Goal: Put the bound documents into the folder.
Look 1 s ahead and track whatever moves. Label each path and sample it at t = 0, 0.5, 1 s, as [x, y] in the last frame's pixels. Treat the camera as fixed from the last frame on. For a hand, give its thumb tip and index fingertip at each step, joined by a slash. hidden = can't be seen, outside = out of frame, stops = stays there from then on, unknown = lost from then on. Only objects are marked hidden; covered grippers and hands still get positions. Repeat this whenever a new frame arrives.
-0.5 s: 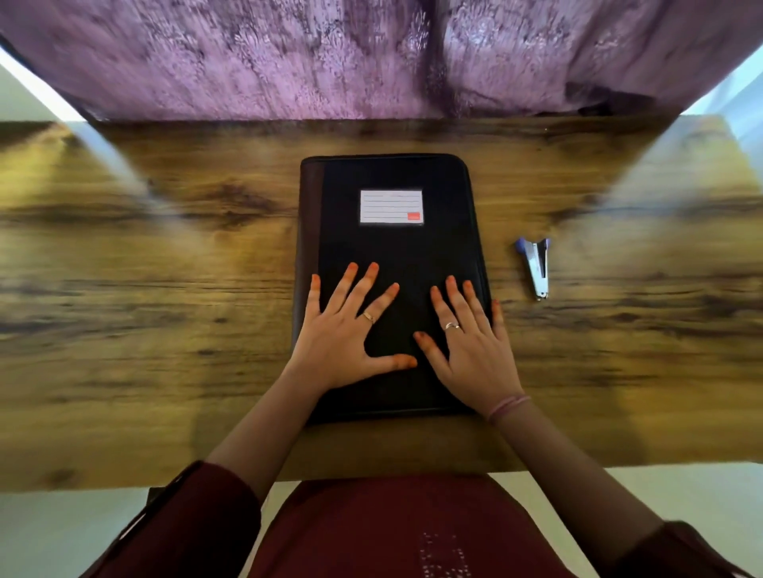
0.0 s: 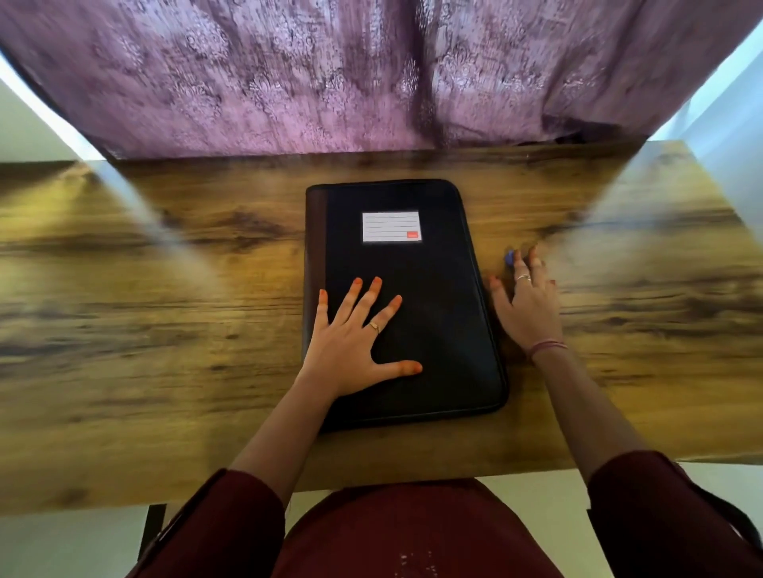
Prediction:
small silver and blue stapler: [521, 275] [495, 302] [504, 308]
left hand: [418, 362]/[398, 289] [414, 360]/[397, 290] [390, 325]/[355, 281]
right hand: [495, 277]/[520, 254] [465, 306]/[495, 273] [433, 334]/[459, 297]

